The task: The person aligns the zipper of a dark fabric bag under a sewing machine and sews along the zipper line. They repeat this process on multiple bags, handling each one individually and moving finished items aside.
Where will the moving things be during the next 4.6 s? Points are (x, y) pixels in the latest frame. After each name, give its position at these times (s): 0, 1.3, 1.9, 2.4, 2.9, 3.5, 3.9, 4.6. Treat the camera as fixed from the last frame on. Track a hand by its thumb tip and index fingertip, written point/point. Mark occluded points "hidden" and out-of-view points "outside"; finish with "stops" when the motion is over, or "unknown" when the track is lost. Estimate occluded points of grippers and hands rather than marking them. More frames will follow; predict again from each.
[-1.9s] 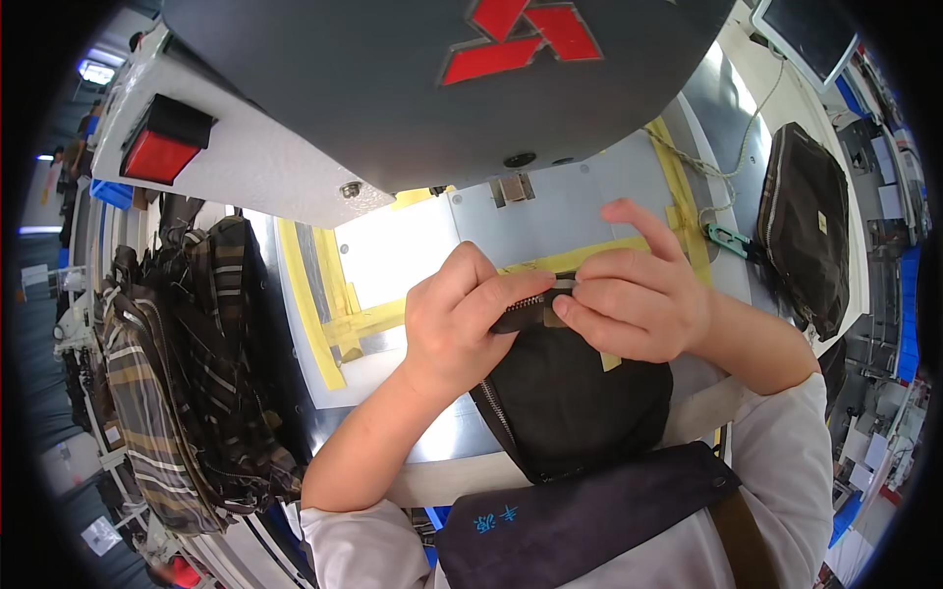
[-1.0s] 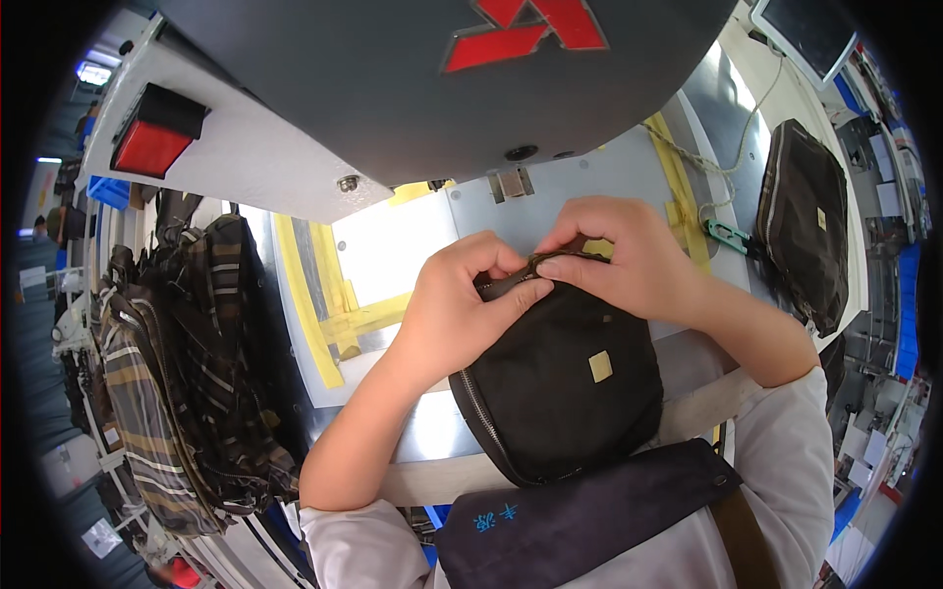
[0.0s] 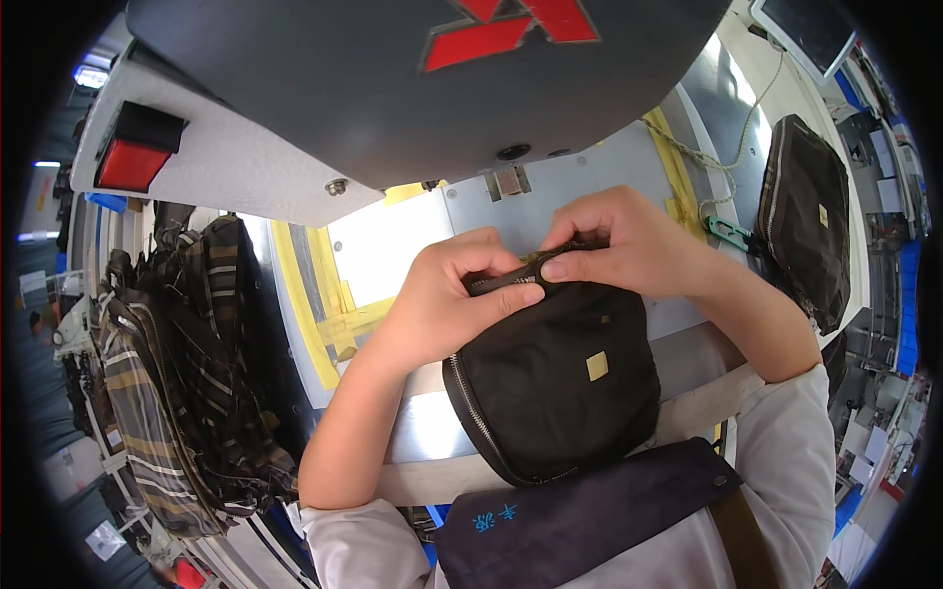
dark zippered fabric bag: (554, 371) (554, 367) (562, 352) (565, 313) (559, 314) (564, 316) (564, 320) (575, 315)
left hand: (533, 297)/(509, 291) (520, 270)/(507, 267) (504, 231)/(492, 230) (487, 182)/(471, 179) (475, 175)/(462, 169) (462, 212)/(495, 193) (465, 218)/(497, 195) (522, 242)/(519, 188)
right hand: (550, 273)/(548, 265) (545, 256)/(550, 250) (537, 218)/(549, 212) (533, 170)/(535, 164) (524, 169)/(523, 161) (524, 169)/(524, 162) (526, 173)/(530, 168) (522, 161)/(529, 149)

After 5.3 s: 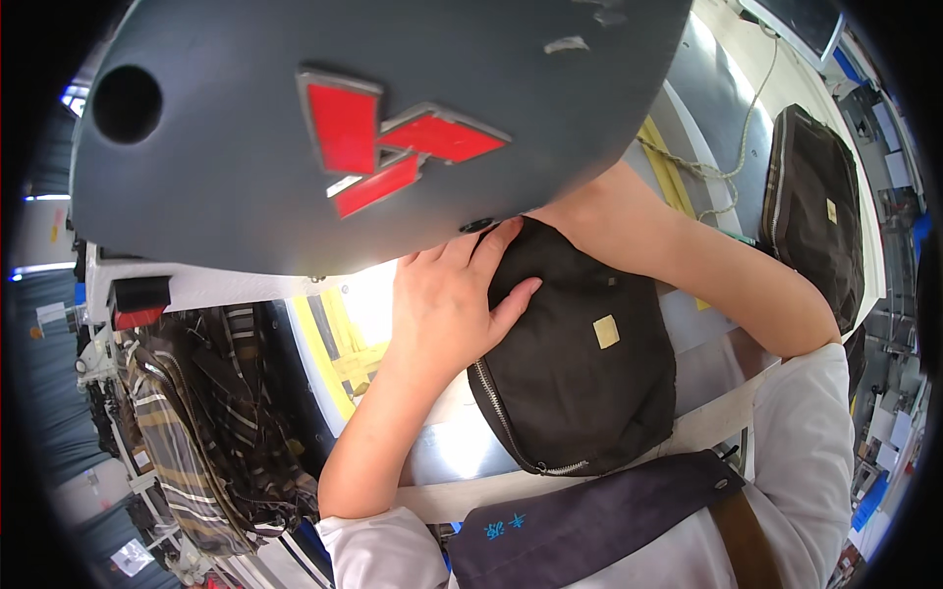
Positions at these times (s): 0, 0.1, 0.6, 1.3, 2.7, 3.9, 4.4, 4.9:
left hand: (521, 280)/(511, 223) (519, 283)/(510, 225) (506, 283)/(497, 230) (509, 284)/(500, 232) (508, 268)/(490, 218) (509, 283)/(494, 227) (503, 268)/(486, 216) (506, 268)/(488, 217)
right hand: (545, 216)/(536, 204) (545, 223)/(536, 210) (544, 239)/(534, 221) (554, 236)/(544, 219) (552, 214)/(537, 195) (557, 230)/(552, 217) (551, 210)/(543, 197) (549, 217)/(540, 200)

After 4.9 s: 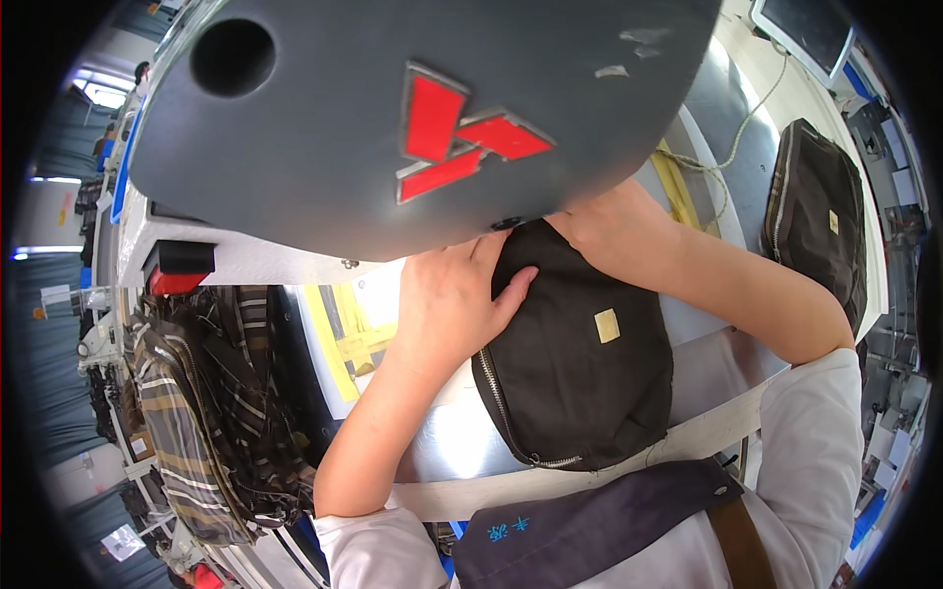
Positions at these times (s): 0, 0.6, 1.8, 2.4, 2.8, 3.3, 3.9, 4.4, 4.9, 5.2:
dark zippered fabric bag: (575, 349) (575, 433) (559, 437) (553, 437) (579, 435) (578, 437) (575, 453) (572, 442) (574, 441) (583, 432)
green thread snips: (740, 252) (740, 252) (644, 228) (551, 283) (591, 233) stops
left hand: (520, 269)/(504, 219) (538, 333)/(526, 312) (542, 363)/(540, 347) (540, 370)/(539, 354) (546, 344)/(530, 319) (540, 350)/(529, 340) (523, 377)/(526, 387) (547, 377)/(533, 359) (542, 372)/(529, 358) (521, 350)/(502, 341)
right hand: (563, 221)/(555, 204) (588, 379)/(570, 363) (664, 263)/(660, 232) (577, 289)/(587, 268) (573, 330)/(572, 306) (564, 335)/(565, 317) (590, 395)/(588, 401) (570, 357)/(582, 345) (562, 339)/(571, 337) (595, 350)/(562, 300)

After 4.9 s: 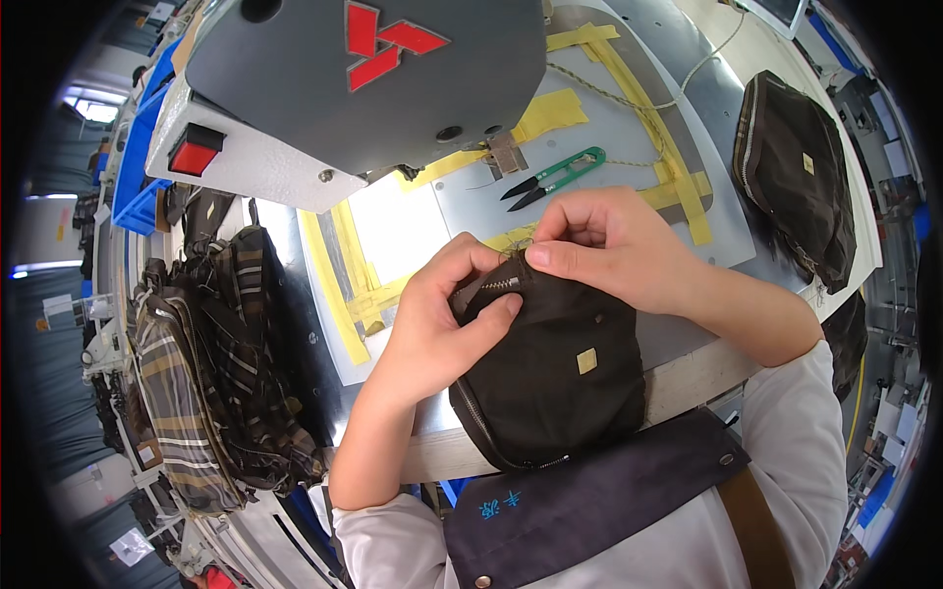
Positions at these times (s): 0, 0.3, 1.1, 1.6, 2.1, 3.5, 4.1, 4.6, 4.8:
dark zippered fabric bag: (550, 364) (552, 349) (814, 168) (801, 164) stops
dark zippered fabric bag: (172, 401) (172, 401) (172, 401) (173, 399) (159, 390) (589, 321) (536, 339) (526, 340) (524, 336)
green thread snips: (556, 177) (556, 177) (556, 177) (585, 155) (691, 136) (679, 127) stops
left hand: (515, 301)/(502, 289) (492, 277)/(474, 271) (255, 365)/(221, 343) (197, 393)/(186, 392) (146, 409)/(141, 404) (507, 239)/(490, 218) (492, 244)/(487, 229) stops
right hand: (528, 261)/(540, 263) (559, 266)/(528, 231) (756, 158)/(747, 121) (641, 157)/(627, 138) (719, 157)/(707, 124) (547, 225)/(545, 218) (528, 231)/(520, 217) (523, 230)/(515, 225) (520, 228)/(519, 221)

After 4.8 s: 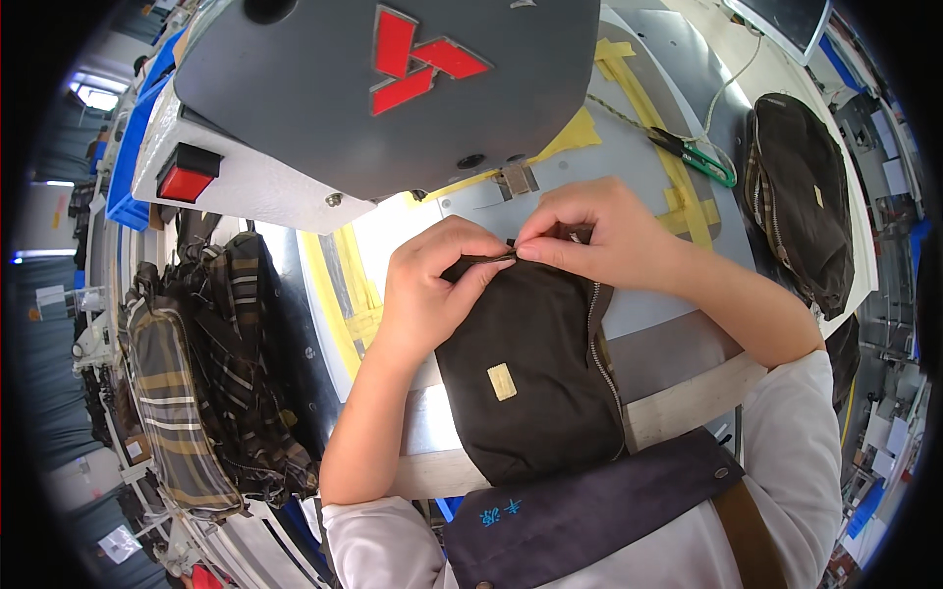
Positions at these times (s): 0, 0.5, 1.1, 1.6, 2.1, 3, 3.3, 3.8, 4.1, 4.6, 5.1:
left hand: (496, 266)/(496, 249) (497, 263)/(500, 254) (491, 259)/(493, 246) (485, 265)/(483, 245) (499, 263)/(498, 248) (488, 259)/(486, 245) (491, 254)/(481, 235) (497, 268)/(493, 253) (501, 272)/(491, 262) (505, 262)/(496, 249) (505, 265)/(496, 258)
right hand: (529, 255)/(528, 246) (524, 248)/(525, 235) (524, 246)/(524, 236) (545, 261)/(517, 252) (520, 246)/(524, 239) (533, 232)/(530, 226) (528, 239)/(524, 229) (533, 258)/(529, 249) (518, 250)/(522, 247) (527, 249)/(530, 247) (525, 261)/(528, 252)

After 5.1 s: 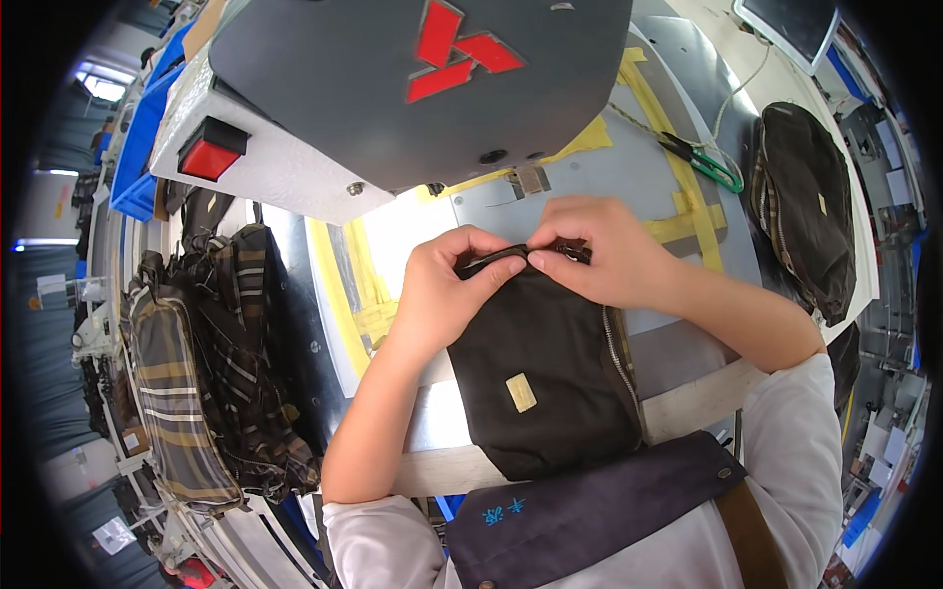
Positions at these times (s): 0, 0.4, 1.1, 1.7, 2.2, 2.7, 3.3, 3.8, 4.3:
dark zippered fabric bag: (545, 365) (544, 364) (545, 359) (548, 363) (546, 361) (545, 362) (549, 364) (547, 358) (570, 331)
left hand: (515, 263)/(506, 257) (511, 259)/(503, 251) (499, 245)/(492, 238) (511, 253)/(500, 245) (507, 252)/(499, 244) (508, 251)/(498, 243) (511, 254)/(502, 248) (507, 244)/(500, 238) (515, 209)/(502, 200)
right hand: (536, 260)/(539, 252) (537, 251)/(546, 248) (534, 248)/(544, 244) (525, 252)/(527, 239) (532, 255)/(539, 240) (537, 255)/(538, 239) (532, 252)/(536, 239) (541, 244)/(548, 232) (554, 195)/(558, 186)

